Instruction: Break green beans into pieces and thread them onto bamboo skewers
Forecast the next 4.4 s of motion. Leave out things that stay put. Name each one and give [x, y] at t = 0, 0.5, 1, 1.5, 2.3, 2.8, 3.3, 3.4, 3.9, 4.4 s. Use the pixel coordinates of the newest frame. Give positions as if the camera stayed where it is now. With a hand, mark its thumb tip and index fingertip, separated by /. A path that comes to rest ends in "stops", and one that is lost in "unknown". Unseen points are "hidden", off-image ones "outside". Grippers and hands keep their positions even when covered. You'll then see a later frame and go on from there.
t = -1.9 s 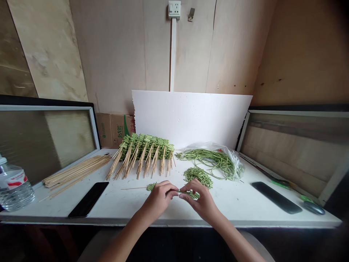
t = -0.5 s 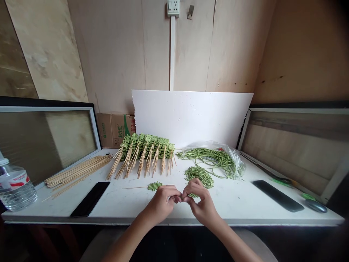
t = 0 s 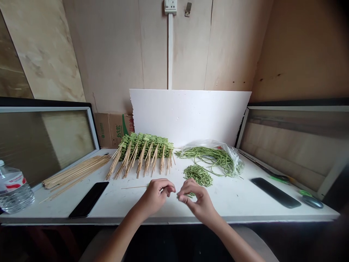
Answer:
long green bean: [170, 191] [169, 184] [172, 190] [177, 190] [165, 187] [171, 188] [176, 188] [177, 189] [177, 197] [167, 190]
left hand: [172, 187]/[175, 194] [171, 185]/[177, 183] [179, 192]/[180, 186] [179, 191]/[182, 192] [170, 184]/[174, 188] [174, 190]/[177, 186] [175, 189]/[178, 188] [175, 191]/[180, 190] [171, 195]/[180, 203] [169, 187]/[174, 191]
right hand: [179, 196]/[179, 197] [189, 184]/[194, 190] [184, 186]/[182, 189] [183, 189]/[182, 190] [183, 188]/[185, 191] [185, 187]/[184, 186] [183, 190]/[182, 187] [181, 192]/[181, 189] [180, 194]/[180, 198] [188, 188]/[188, 192]

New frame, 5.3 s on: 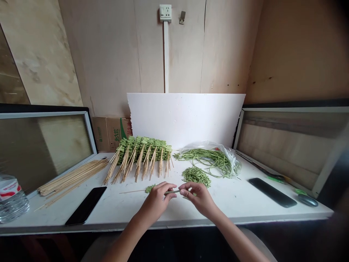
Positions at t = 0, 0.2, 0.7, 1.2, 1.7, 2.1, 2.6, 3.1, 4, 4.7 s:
long green bean: [173, 191] [175, 192] [170, 198] [169, 189] [176, 188] [176, 192] [176, 192] [178, 195] [161, 189] [158, 186]
left hand: [176, 194]/[179, 188] [174, 193]/[178, 192] [172, 195]/[176, 204] [171, 182]/[172, 188] [176, 187]/[176, 186] [179, 193]/[180, 192] [175, 191]/[179, 193] [179, 194]/[182, 198] [169, 184]/[170, 188] [168, 188]/[167, 179]
right hand: [180, 190]/[179, 191] [179, 193]/[179, 192] [176, 201]/[178, 209] [186, 190]/[187, 191] [181, 190]/[181, 190] [182, 190]/[181, 193] [178, 196]/[179, 194] [181, 192]/[182, 196] [200, 174]/[199, 174] [176, 178]/[173, 182]

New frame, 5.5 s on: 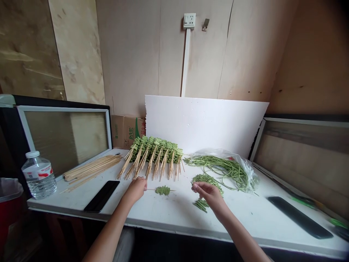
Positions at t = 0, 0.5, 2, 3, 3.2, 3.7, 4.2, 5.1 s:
bamboo skewer with green bean pieces: [157, 190] [180, 177] [185, 181] [185, 182] [187, 182] [180, 175] [182, 178] [186, 180]
short green bean piece: [195, 185] [208, 176] [205, 179] [204, 181] [204, 181] [196, 173] [198, 178] hidden
short green bean piece: hidden hidden hidden hidden hidden hidden [210, 194] [211, 177]
left hand: [142, 188]/[146, 191] [161, 176]/[162, 180] [162, 182]/[167, 184] [160, 185]/[169, 186] [163, 183]/[170, 185] [160, 178]/[163, 179] [163, 179]/[166, 182] [167, 181]/[169, 183]
right hand: [195, 185]/[193, 188] [212, 177]/[208, 176] [211, 178]/[208, 178] [208, 181]/[206, 181] [206, 182]/[205, 183] [207, 199]/[211, 202] [208, 197]/[209, 196] [214, 178]/[209, 177]

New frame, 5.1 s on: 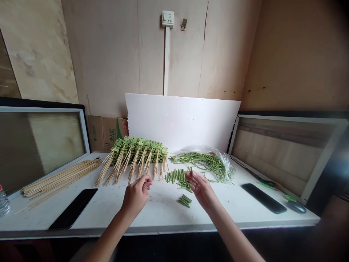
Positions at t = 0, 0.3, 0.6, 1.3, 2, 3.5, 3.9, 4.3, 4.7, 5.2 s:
bamboo skewer with green bean pieces: [167, 178] [168, 178] [168, 179] [167, 180] [167, 179] [173, 184] [164, 176] stops
short green bean piece: [191, 172] [191, 172] [191, 172] [189, 175] [188, 175] [189, 177] [179, 170] [179, 170] hidden hidden
short green bean piece: hidden hidden hidden hidden hidden hidden hidden hidden [186, 198] [189, 179]
left hand: [148, 181]/[150, 183] [148, 182]/[150, 184] [148, 182]/[151, 185] [144, 185]/[152, 186] [143, 184]/[150, 184] [152, 191]/[159, 191] [147, 182]/[151, 184] stops
right hand: [193, 173]/[190, 172] [194, 173]/[191, 172] [193, 173]/[190, 174] [191, 175]/[190, 176] [192, 175]/[189, 175] [191, 179]/[190, 179] [191, 177]/[188, 179] [185, 199]/[188, 200] [183, 198]/[188, 200] [188, 180]/[187, 180]

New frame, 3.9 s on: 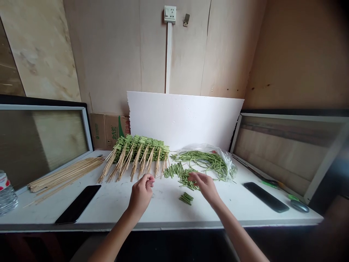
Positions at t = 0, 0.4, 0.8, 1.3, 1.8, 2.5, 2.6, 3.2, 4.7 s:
short green bean piece: hidden hidden [188, 195] [191, 177] [194, 171] [193, 173] [192, 173] [192, 171] [187, 175]
left hand: [150, 180]/[154, 181] [148, 180]/[153, 181] [149, 181]/[154, 181] [149, 181]/[154, 180] [151, 182]/[156, 182] [149, 183]/[156, 183] [149, 184]/[156, 183] [148, 184]/[156, 182] [144, 184]/[154, 181]
right hand: [193, 175]/[190, 176] [187, 196]/[190, 197] [185, 196]/[190, 197] [190, 178]/[189, 178] [198, 171]/[193, 170] [194, 171]/[191, 172] [194, 172]/[191, 172] [194, 172]/[192, 171] [189, 176]/[188, 174]

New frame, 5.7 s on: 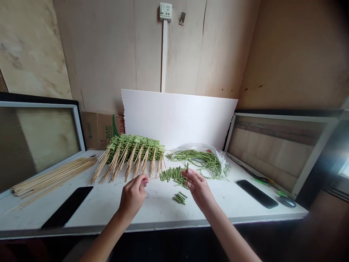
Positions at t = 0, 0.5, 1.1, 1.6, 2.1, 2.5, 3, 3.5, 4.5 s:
short green bean piece: [187, 168] [188, 169] [187, 171] [187, 170] [187, 173] [186, 174] [185, 173] [178, 169] hidden
short green bean piece: hidden hidden hidden hidden hidden hidden hidden [184, 195] [187, 172]

